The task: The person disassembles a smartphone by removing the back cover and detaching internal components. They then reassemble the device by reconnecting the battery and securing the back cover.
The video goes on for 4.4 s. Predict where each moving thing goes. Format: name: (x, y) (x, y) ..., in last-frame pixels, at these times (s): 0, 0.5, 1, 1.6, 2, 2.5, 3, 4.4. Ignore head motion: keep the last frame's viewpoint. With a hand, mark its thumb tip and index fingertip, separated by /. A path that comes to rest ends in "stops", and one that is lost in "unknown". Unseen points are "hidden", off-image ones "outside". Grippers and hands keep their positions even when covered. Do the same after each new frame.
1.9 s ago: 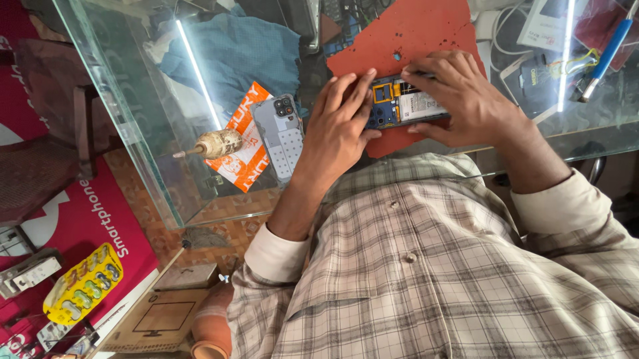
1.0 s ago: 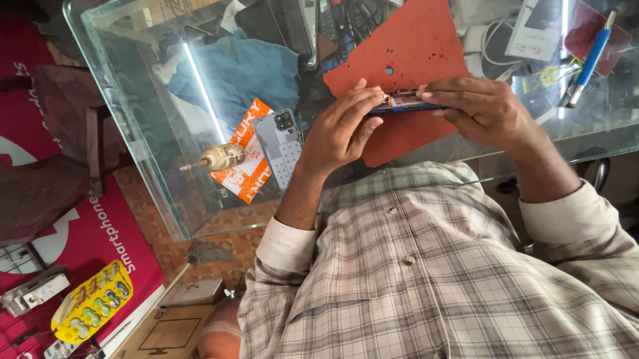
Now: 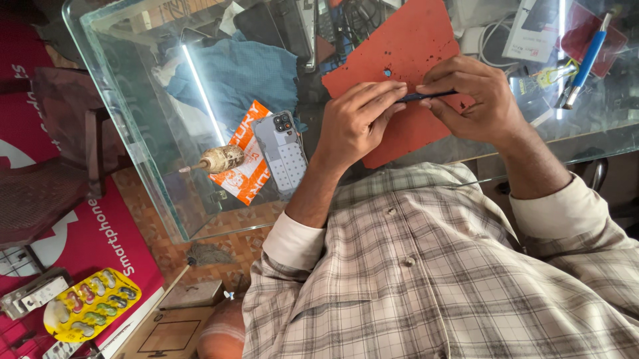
blue smartphone with exposed battery: (411, 98) (418, 93) (425, 90) (416, 106) (407, 119) (406, 119) (406, 119) (397, 124)
left hand: (400, 106)/(403, 90) (401, 101)/(406, 83) (408, 99)/(419, 80) (398, 133)/(387, 81) (373, 130)/(373, 126) (376, 134)/(371, 137) (375, 134)/(372, 136) (374, 138)/(377, 125)
right hand: (424, 103)/(422, 89) (427, 104)/(423, 87) (447, 92)/(454, 81) (459, 113)/(466, 105) (429, 153)/(421, 133) (408, 149)/(394, 137) (400, 151)/(397, 138) (397, 164)/(419, 106)

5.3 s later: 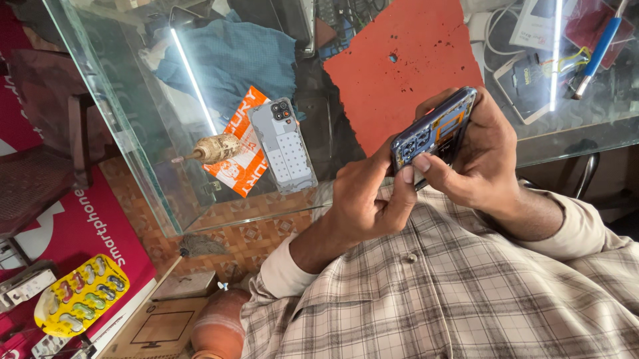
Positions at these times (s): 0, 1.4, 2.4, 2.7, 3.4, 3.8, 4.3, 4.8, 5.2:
blue smartphone with exposed battery: (431, 138) (442, 138) (444, 137) (445, 136) (416, 146) (411, 154) (401, 160) (380, 118) (374, 99)
left hand: (409, 167)/(407, 133) (416, 170)/(410, 127) (416, 168)/(410, 124) (419, 168)/(413, 128) (379, 143)/(389, 116) (378, 138)/(389, 117) (375, 136)/(388, 117) (348, 114)/(350, 98) (324, 112)/(334, 91)
right hand: (422, 158)/(436, 115) (426, 161)/(442, 120) (427, 162)/(441, 120) (426, 164)/(450, 130) (458, 160)/(439, 106) (455, 175)/(443, 106) (450, 188)/(438, 111) (437, 167)/(414, 122) (412, 163)/(401, 124)

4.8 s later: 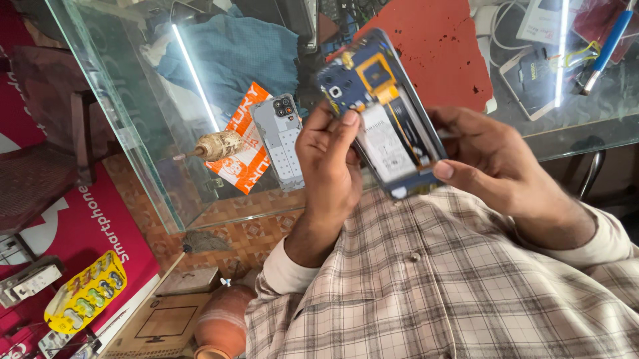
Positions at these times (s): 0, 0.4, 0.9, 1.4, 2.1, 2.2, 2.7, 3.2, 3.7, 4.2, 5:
blue smartphone with exposed battery: (382, 118) (376, 98) (362, 136) (380, 130) stops
left hand: (350, 113)/(352, 97) (325, 111)/(336, 90) (336, 139)/(328, 110) (379, 117)/(355, 102) (377, 116)/(356, 104) stops
right hand: (440, 167)/(417, 121) (414, 163)/(404, 123) (423, 129)/(388, 136) (402, 127)/(400, 128) (401, 127)/(401, 127) stops

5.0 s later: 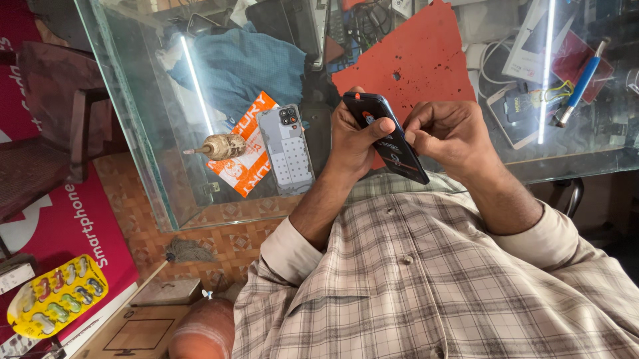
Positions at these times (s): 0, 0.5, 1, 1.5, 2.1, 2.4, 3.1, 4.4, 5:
blue smartphone with exposed battery: (387, 139) (388, 138) (387, 138) (388, 139) (389, 139) (390, 140) (407, 132) stops
left hand: (389, 122)/(371, 113) (389, 122)/(371, 113) (390, 123)/(370, 114) (390, 124)/(370, 114) (390, 124)/(370, 114) (393, 125)/(372, 116) (401, 139)/(400, 127) (387, 150)/(390, 120) (393, 152)/(388, 116)
right hand: (411, 136)/(413, 136) (410, 135)/(413, 136) (409, 136)/(413, 137) (410, 138)/(414, 137) (409, 137)/(413, 137) (411, 139)/(416, 140) (419, 137)/(425, 118) (443, 133)/(441, 118) (414, 135)/(419, 122)

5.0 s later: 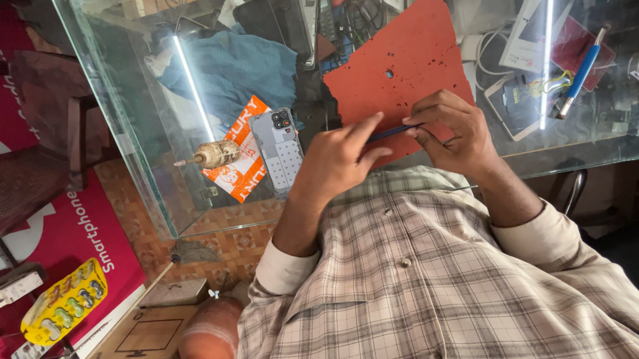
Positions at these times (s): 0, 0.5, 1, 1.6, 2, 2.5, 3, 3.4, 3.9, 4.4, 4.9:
blue smartphone with exposed battery: (394, 131) (386, 139) (382, 152) (410, 137) (403, 132) (411, 153) (385, 219) (385, 234) (386, 181) (393, 172) (390, 191)
left hand: (385, 153)/(379, 116) (362, 148)/(370, 132) (376, 164)/(374, 143) (383, 165)/(368, 121) (362, 149)/(370, 133) (381, 184)/(362, 147) (365, 269)/(361, 216) (401, 290)/(375, 234) (388, 201)/(354, 165) (385, 231)/(360, 122) (373, 241)/(355, 174)
right hand: (407, 133)/(410, 121) (381, 143)/(382, 140) (412, 150)/(408, 132) (457, 131)/(456, 118) (416, 158)/(426, 130) (423, 160)/(441, 171) (420, 226)/(432, 218) (424, 238)/(434, 228) (398, 188)/(415, 172) (409, 187)/(431, 198) (416, 198)/(434, 204)

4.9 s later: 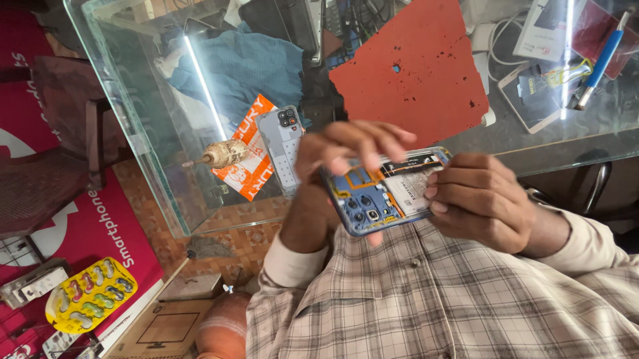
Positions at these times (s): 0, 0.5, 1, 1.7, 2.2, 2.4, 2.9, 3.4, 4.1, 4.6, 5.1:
blue smartphone with exposed battery: (393, 189) (417, 164) (423, 168) (447, 199) (446, 200) (440, 188) (425, 167) (413, 151) (407, 134) (398, 132) (396, 134)
left hand: (376, 241)/(356, 174) (385, 180)/(389, 171) (392, 180)/(390, 172) (391, 193)/(389, 184) (397, 190)/(392, 185) (389, 191)/(388, 182) (393, 208)/(394, 182) (394, 171)/(389, 150) (389, 151)/(387, 134) (388, 140)/(384, 131) (387, 139)/(384, 133)
right hand: (422, 196)/(440, 202) (439, 190)/(439, 185) (437, 199)/(439, 192) (462, 241)/(444, 224) (456, 247)/(446, 230) (449, 232)/(442, 224) (446, 185)/(459, 185) (429, 153)/(443, 156) (427, 139)/(433, 135) (409, 132)/(407, 130) (409, 136)/(411, 130)

